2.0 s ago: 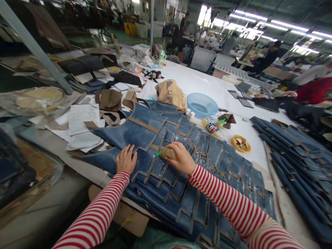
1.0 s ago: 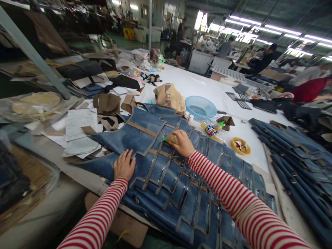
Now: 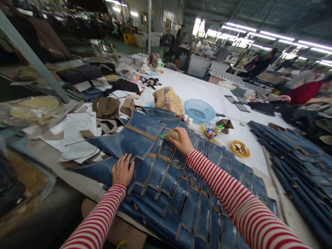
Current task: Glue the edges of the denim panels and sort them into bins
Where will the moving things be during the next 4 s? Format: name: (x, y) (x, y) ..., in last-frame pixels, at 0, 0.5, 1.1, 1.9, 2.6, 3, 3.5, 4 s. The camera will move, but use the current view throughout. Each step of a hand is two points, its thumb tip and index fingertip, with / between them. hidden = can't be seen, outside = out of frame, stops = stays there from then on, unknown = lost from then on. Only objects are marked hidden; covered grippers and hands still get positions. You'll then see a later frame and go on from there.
glue bottle with green nozzle: (172, 136) (173, 129) (177, 122) (171, 134) (167, 138) (163, 147) (159, 152) (155, 156)
right hand: (171, 137)/(173, 130) (171, 131)/(174, 124) (176, 123)/(180, 119) (170, 135)/(173, 129) (166, 140)/(168, 133) (163, 147)/(165, 139) (158, 154)/(159, 145) (153, 160)/(154, 150)

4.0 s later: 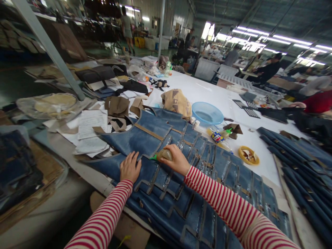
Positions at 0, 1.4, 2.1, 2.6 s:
glue bottle with green nozzle: (164, 155) (171, 140) (177, 129) (182, 123)
right hand: (162, 159)/(163, 149) (171, 144)/(170, 135) (175, 133)/(177, 125) (180, 125)/(183, 119)

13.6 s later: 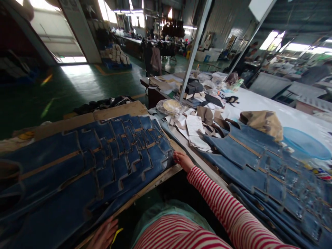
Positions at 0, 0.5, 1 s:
fanned batch of denim panels: (93, 169) (96, 168) (100, 172)
left hand: (106, 221)/(113, 216) (105, 211)/(109, 203) (101, 208)/(103, 203)
right hand: (176, 154)/(174, 153) (178, 149)/(177, 148) (171, 165)/(169, 168)

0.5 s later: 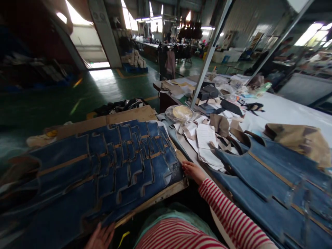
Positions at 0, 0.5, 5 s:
left hand: (102, 225)/(107, 216) (97, 223)/(100, 217) unknown
right hand: (184, 165)/(183, 163) (174, 184)/(172, 186) (173, 153)/(173, 152)

